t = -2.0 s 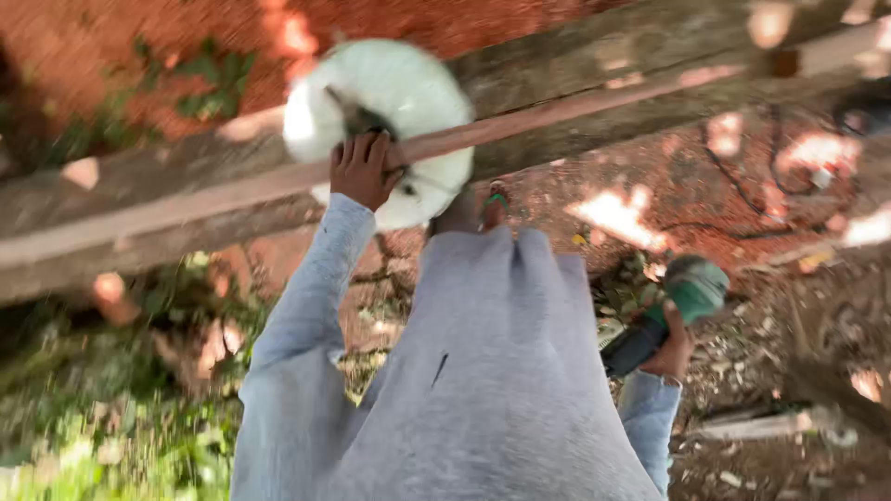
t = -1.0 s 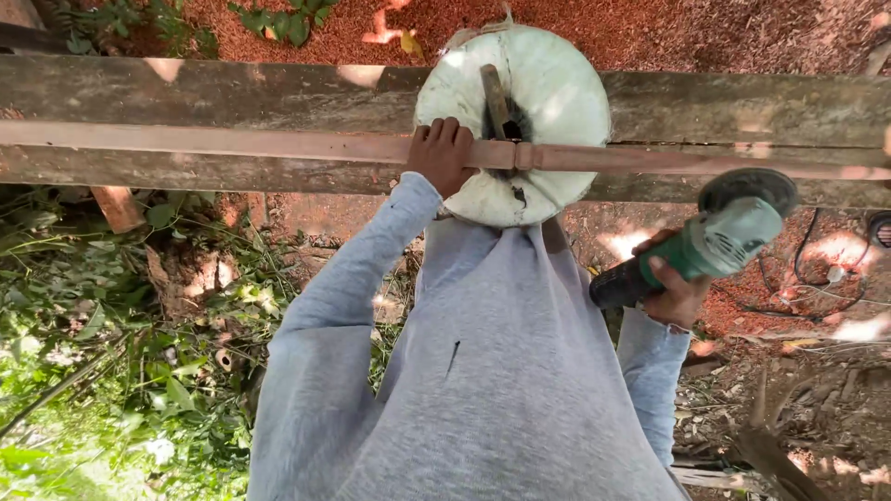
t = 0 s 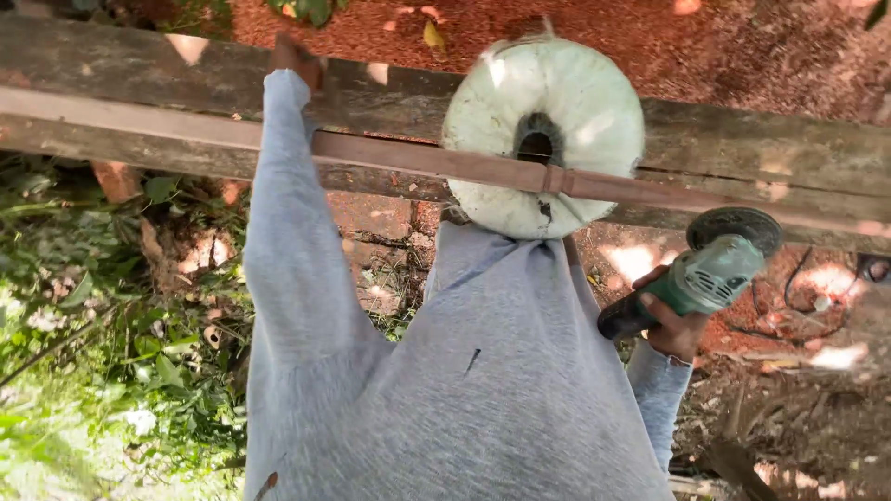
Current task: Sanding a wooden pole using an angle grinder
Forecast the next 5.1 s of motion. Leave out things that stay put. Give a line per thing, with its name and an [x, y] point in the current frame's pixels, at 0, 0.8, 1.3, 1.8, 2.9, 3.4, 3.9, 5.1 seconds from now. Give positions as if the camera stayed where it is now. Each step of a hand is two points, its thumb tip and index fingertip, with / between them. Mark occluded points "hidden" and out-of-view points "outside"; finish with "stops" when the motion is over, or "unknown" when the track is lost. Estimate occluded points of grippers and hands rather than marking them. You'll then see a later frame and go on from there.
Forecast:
green angle grinder: [693, 281] [703, 245] [737, 216] [721, 202] [706, 202] [694, 191] [726, 181] [631, 453]
long carved wooden pole: [501, 173] [501, 173] [501, 173] [501, 173] [501, 173] [501, 173] [501, 173] [464, 153]
white ring-shaped cushion: [543, 138] [537, 159] [530, 176] [537, 170] [506, 143] [487, 135] [504, 144] [538, 158]
short dark wooden stick: [317, 81] [340, 133] stops
left hand: [314, 64]/[301, 51] [502, 146]/[478, 70] [510, 127]/[514, 76] [502, 265]/[486, 225] [470, 197]/[437, 209] [457, 188]/[427, 200] [460, 196]/[429, 206] [820, 204]/[799, 191]
right hand: [644, 298]/[677, 259] [653, 260]/[698, 222] [689, 241]/[727, 202] [693, 245]/[706, 210] [672, 234]/[680, 196] [664, 243]/[676, 203] [678, 227]/[690, 191] [646, 449]/[638, 439]

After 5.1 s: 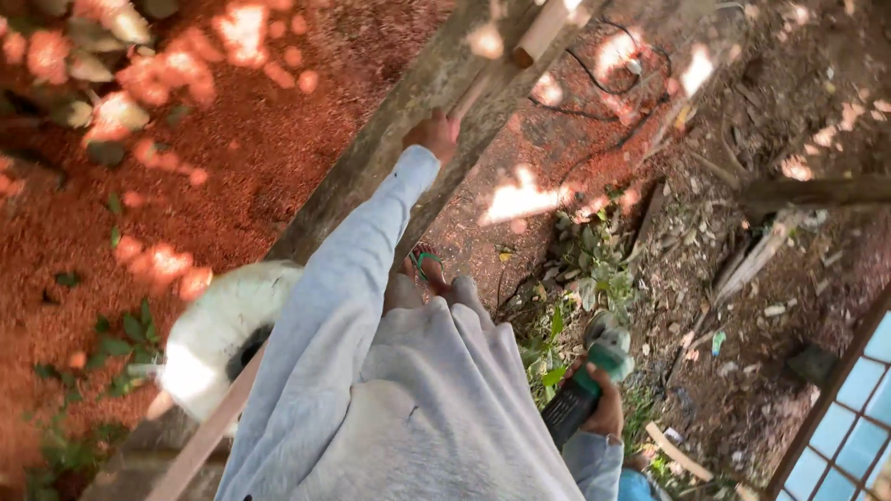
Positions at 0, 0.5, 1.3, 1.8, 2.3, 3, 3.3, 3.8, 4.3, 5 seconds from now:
green angle grinder: [590, 379] [541, 405] [548, 404] [569, 413] [590, 444] [630, 385] [616, 335] [600, 220] [541, 204] [586, 153]
long carved wooden pole: [251, 383] hidden hidden hidden hidden [268, 331] [264, 306] [278, 307] stops
left hand: [456, 119]/[444, 122] [679, 188]/[672, 191] [543, 166]/[536, 159] unknown
right hand: [590, 367]/[587, 359] [530, 389]/[535, 389] [543, 385]/[542, 384] [571, 396]/[565, 393] [587, 434]/[579, 432] [626, 378]/[618, 373] [611, 331]/[605, 320] [594, 218]/[586, 213] [545, 186]/[537, 187] [564, 153]/[570, 153]

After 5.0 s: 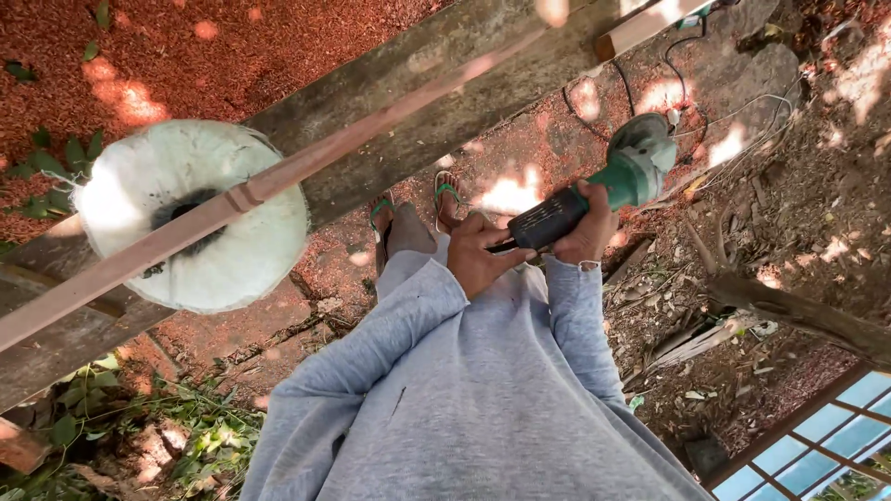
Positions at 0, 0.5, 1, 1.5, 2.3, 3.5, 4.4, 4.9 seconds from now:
green angle grinder: [599, 188] [589, 156] [547, 159] [456, 152] [436, 158] [464, 138] [554, 94] [579, 83]
long carved wooden pole: [230, 206] [230, 206] [230, 206] [248, 215] [261, 222] [260, 224] stops
left hand: [531, 252]/[518, 231] [533, 250]/[517, 243] [493, 250]/[484, 248] [245, 230]/[185, 195] [241, 228]/[202, 215] [233, 227]/[203, 216] [236, 230]/[202, 217] [218, 252]/[205, 222]
right hand: [578, 178]/[583, 181] [557, 163]/[570, 165] [517, 167]/[535, 165] [438, 192]/[470, 168] [421, 197]/[449, 170] [453, 176]/[471, 151] [528, 125]/[549, 108] [550, 118]/[570, 105]

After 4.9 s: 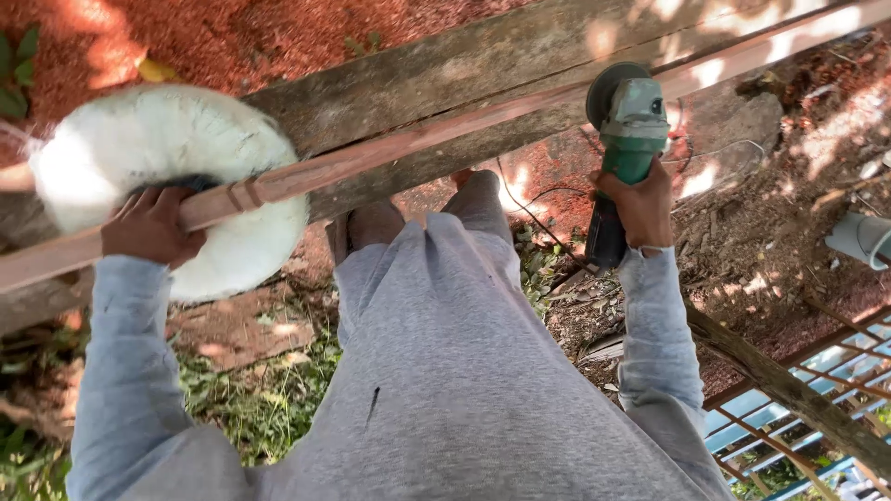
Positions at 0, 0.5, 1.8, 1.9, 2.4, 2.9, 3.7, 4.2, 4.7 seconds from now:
green angle grinder: [626, 150] [497, 176] [557, 168] [540, 171] [567, 167] [578, 163] [571, 166] [623, 157] [507, 181]
left hand: [201, 228]/[189, 192] [201, 230]/[195, 192] [201, 245]/[194, 196] stops
right hand: [589, 177]/[611, 167] [480, 214]/[501, 189] [536, 204]/[559, 186] [521, 207]/[542, 185] [544, 198]/[564, 182] [555, 199]/[578, 185] [552, 201]/[570, 185] [590, 190]/[613, 179] [497, 218]/[514, 188]

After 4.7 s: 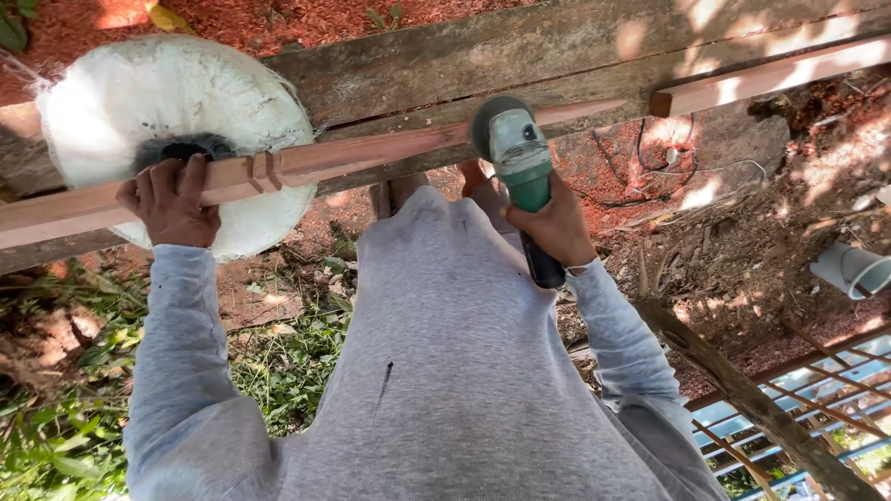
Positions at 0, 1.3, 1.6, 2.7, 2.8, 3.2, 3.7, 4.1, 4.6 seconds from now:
green angle grinder: [519, 175] [548, 175] [501, 181] [629, 168] [593, 170] [529, 173] [599, 161] [664, 161] [549, 172]
left hand: [206, 211]/[198, 158] [205, 209]/[197, 158] [202, 202]/[200, 157] [203, 198]/[199, 158] [205, 199]/[199, 157] [208, 195]/[200, 156] [200, 200]/[197, 158] [203, 202]/[175, 163] [211, 199]/[180, 158]
right hand: [506, 212]/[525, 183] [526, 215]/[546, 197] [488, 219]/[510, 189] [593, 197]/[619, 183] [560, 202]/[587, 189] [512, 207]/[531, 182] [573, 193]/[593, 177] [626, 178]/[648, 171] [526, 210]/[550, 194]

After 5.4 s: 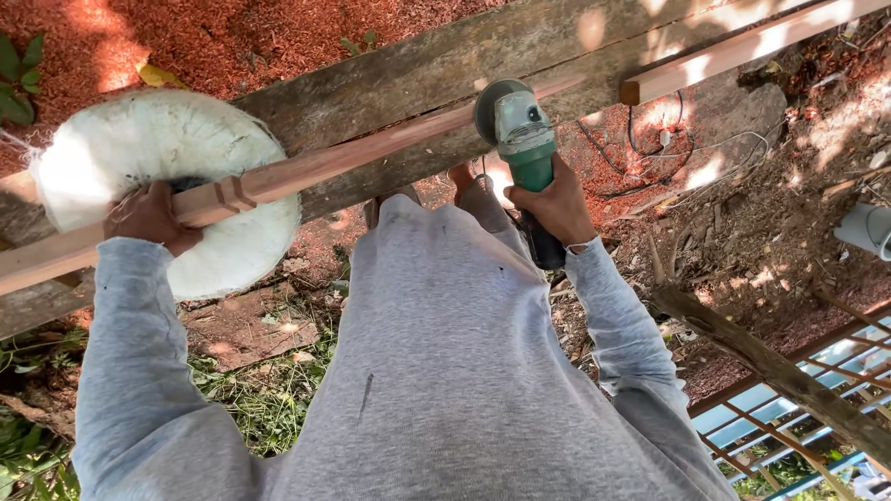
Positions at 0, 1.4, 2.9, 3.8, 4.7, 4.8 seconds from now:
green angle grinder: [523, 156] [580, 143] [607, 140] [563, 150] [515, 159] [505, 161]
right hand: [508, 192]/[529, 174] [553, 173]/[574, 159] [574, 173]/[597, 158] [544, 184]/[564, 165] [501, 200]/[523, 178] [491, 200]/[511, 176]

